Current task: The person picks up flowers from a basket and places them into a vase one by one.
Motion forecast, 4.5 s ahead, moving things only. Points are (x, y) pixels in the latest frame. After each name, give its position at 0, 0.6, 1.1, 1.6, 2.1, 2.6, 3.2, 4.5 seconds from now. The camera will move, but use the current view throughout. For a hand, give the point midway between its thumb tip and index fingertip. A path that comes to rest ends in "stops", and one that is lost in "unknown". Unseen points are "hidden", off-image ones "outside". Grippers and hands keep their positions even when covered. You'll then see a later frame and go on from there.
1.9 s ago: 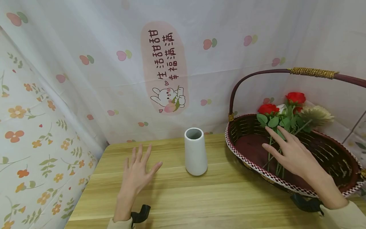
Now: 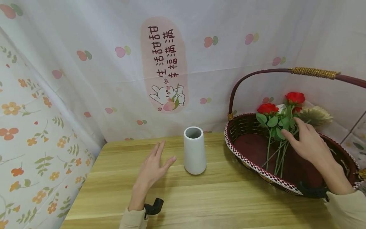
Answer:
left hand: (172, 149) (174, 149) (176, 148) (178, 147) (182, 146) (186, 147) (190, 146) (195, 145)
right hand: (293, 123) (300, 124) (302, 127) (303, 128) (303, 131) (301, 132) unknown

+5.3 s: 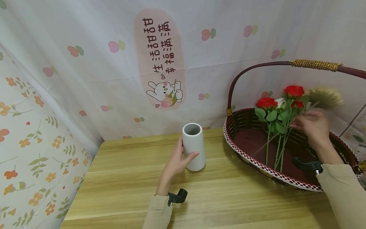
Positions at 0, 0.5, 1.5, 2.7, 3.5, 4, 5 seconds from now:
cream sunflower with stem: (310, 108) (315, 103) (304, 94) (280, 98) (269, 96) (267, 93) (255, 78)
right hand: (301, 117) (305, 109) (293, 101) (273, 107) (265, 105) (263, 101) (253, 86)

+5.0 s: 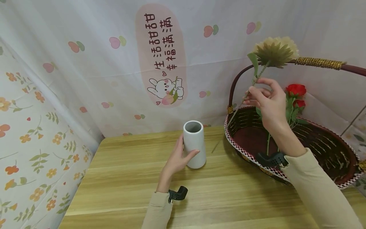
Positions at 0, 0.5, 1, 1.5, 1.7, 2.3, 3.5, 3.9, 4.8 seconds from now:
cream sunflower with stem: (258, 76) (257, 70) (256, 62) (246, 64) (237, 68) (225, 76) (207, 89) (202, 90) (187, 100)
right hand: (255, 84) (252, 76) (251, 69) (241, 71) (234, 74) (222, 84) (207, 102) (202, 104) (191, 112)

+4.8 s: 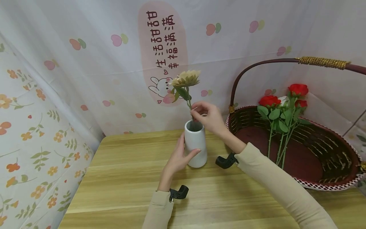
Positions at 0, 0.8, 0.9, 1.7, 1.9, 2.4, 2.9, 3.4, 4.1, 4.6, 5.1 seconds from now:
cream sunflower with stem: (189, 99) (182, 106) (181, 107) stops
right hand: (193, 111) (189, 119) (188, 120) (186, 121) (186, 121) (189, 120) (194, 119) (201, 118) (208, 120) (219, 119) (231, 115)

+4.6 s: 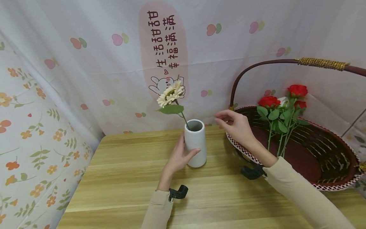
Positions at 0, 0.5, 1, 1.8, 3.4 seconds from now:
right hand: (218, 119) (231, 115) (247, 109) (269, 105) (306, 122)

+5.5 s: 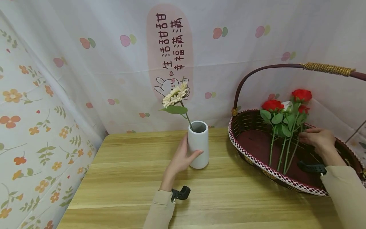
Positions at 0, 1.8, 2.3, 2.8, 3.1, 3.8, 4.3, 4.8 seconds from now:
red rose with stem: hidden (314, 127) (308, 122) (300, 114) (298, 112) (289, 109) (272, 112) (260, 113)

